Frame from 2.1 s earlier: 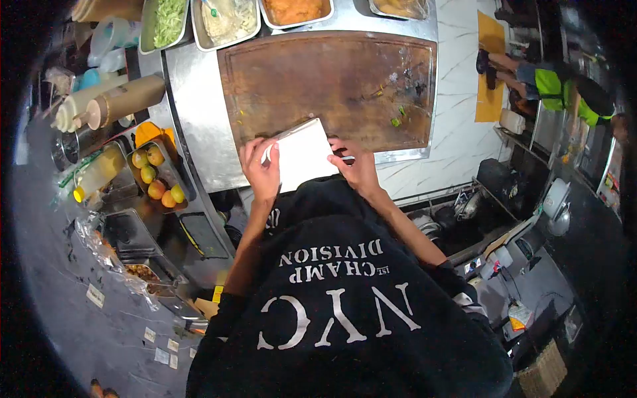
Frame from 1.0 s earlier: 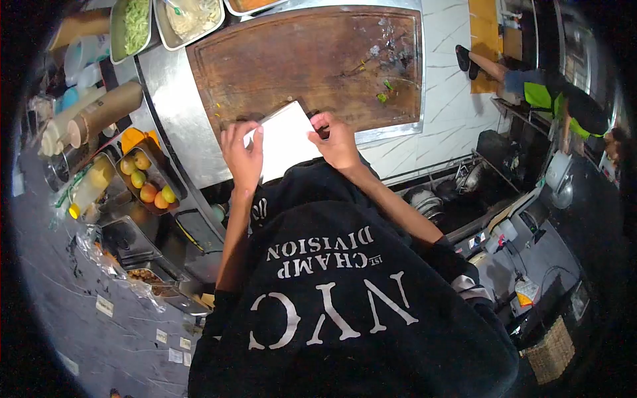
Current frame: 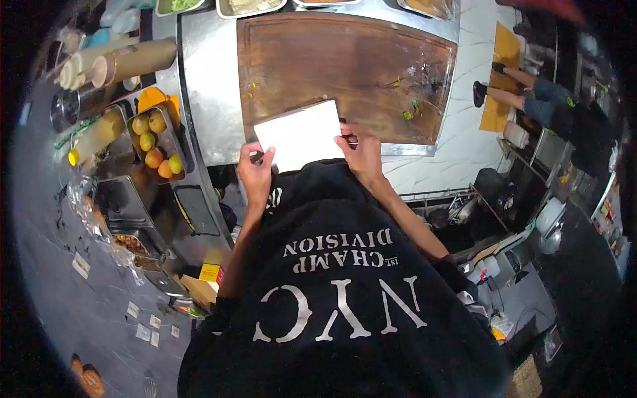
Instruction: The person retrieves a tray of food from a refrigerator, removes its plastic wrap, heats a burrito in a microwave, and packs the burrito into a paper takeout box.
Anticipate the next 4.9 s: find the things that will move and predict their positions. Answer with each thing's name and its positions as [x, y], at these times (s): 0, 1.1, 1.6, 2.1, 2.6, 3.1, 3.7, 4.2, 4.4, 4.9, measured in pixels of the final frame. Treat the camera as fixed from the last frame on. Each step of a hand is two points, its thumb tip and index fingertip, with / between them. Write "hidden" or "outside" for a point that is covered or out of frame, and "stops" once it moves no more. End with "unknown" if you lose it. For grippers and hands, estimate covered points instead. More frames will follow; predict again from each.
white paper takeout box: [301, 137] [305, 124] [303, 125] [304, 126] [299, 126] [296, 124] [291, 124] [282, 126] [267, 103] [264, 96]
left hand: [273, 146]/[261, 144] [290, 100]/[270, 86] [285, 94]/[267, 86] [284, 97]/[265, 96] [284, 122]/[254, 109] [325, 147]/[274, 104] [326, 150]/[287, 100] [322, 150]/[299, 94] [312, 127]/[285, 69] [308, 121]/[275, 62]
right hand: [338, 139]/[343, 127] [333, 120]/[340, 97] [340, 101]/[340, 99] [338, 107]/[339, 106] [339, 111]/[338, 109] [338, 114]/[338, 110] [322, 114]/[318, 101] [316, 109]/[315, 100] [305, 83]/[302, 74] [296, 68]/[299, 65]

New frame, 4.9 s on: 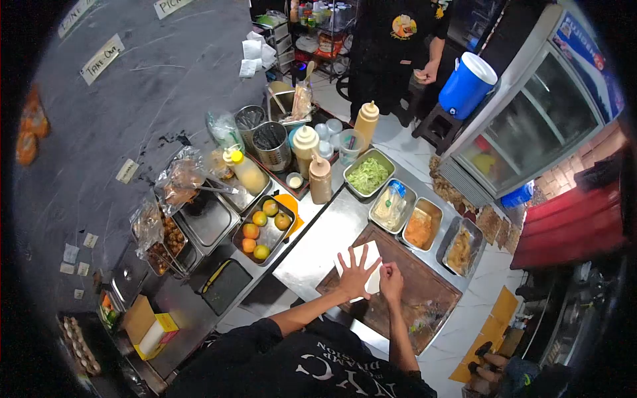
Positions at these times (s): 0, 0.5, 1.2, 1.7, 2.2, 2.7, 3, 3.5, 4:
white paper takeout box: [358, 270] [359, 268] [369, 259] [390, 235] [368, 262] [380, 224] [383, 213] [397, 200] [402, 213]
left hand: [368, 298]/[381, 258] [366, 297]/[375, 258] [359, 260]/[356, 251] [367, 244]/[367, 235] [351, 268]/[349, 260] [347, 258]/[351, 254] [337, 260]/[341, 257] [336, 253]/[340, 251] [317, 254]/[322, 253]
right hand: [384, 268]/[385, 267] [379, 264]/[376, 261] [391, 257]/[383, 254] [415, 232]/[406, 231] [391, 262]/[383, 262] [405, 214]/[400, 214] [407, 206]/[403, 204] [425, 199]/[417, 195] [429, 214]/[419, 212]

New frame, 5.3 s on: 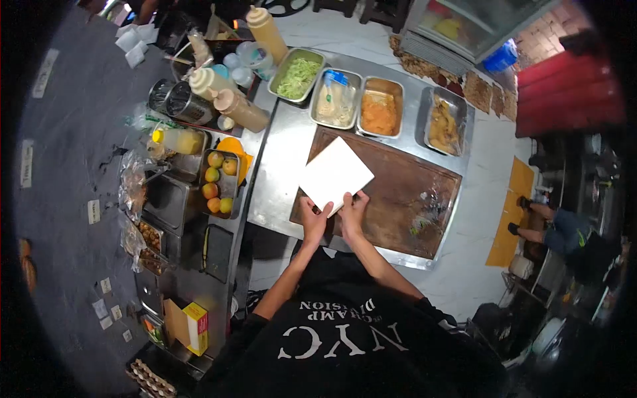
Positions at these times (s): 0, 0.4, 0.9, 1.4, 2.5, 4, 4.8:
left hand: [334, 204]/[316, 203] [332, 204]/[313, 204] [325, 203]/[313, 201] [320, 189]/[316, 183] [322, 208]/[320, 205] stops
right hand: [349, 194]/[355, 192] [341, 195]/[348, 195] [347, 188]/[354, 189] [361, 186]/[363, 183] stops

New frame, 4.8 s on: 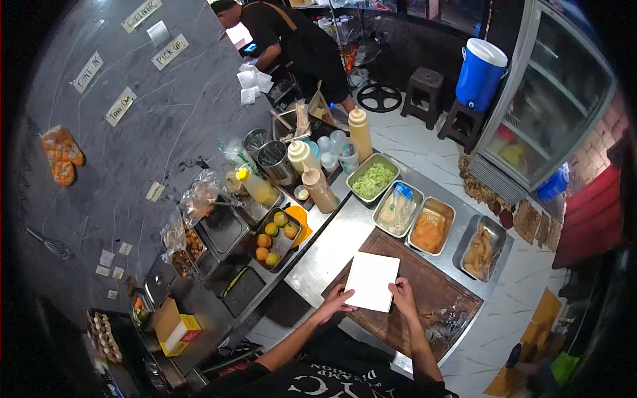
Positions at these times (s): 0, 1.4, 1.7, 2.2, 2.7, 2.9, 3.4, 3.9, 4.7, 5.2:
left hand: [353, 290]/[351, 290] [355, 301]/[354, 299] [354, 284]/[352, 279] [372, 270]/[370, 260] [374, 264]/[374, 264] [376, 265]/[376, 267] [374, 266]/[373, 265] [372, 259]/[372, 255] stops
right hand: [390, 286]/[395, 284] [397, 277]/[398, 274] [395, 275]/[394, 272] [384, 271]/[383, 270] [386, 275]/[381, 284] [394, 267]/[387, 273] [395, 273]/[392, 277] [397, 270]/[394, 267] stops

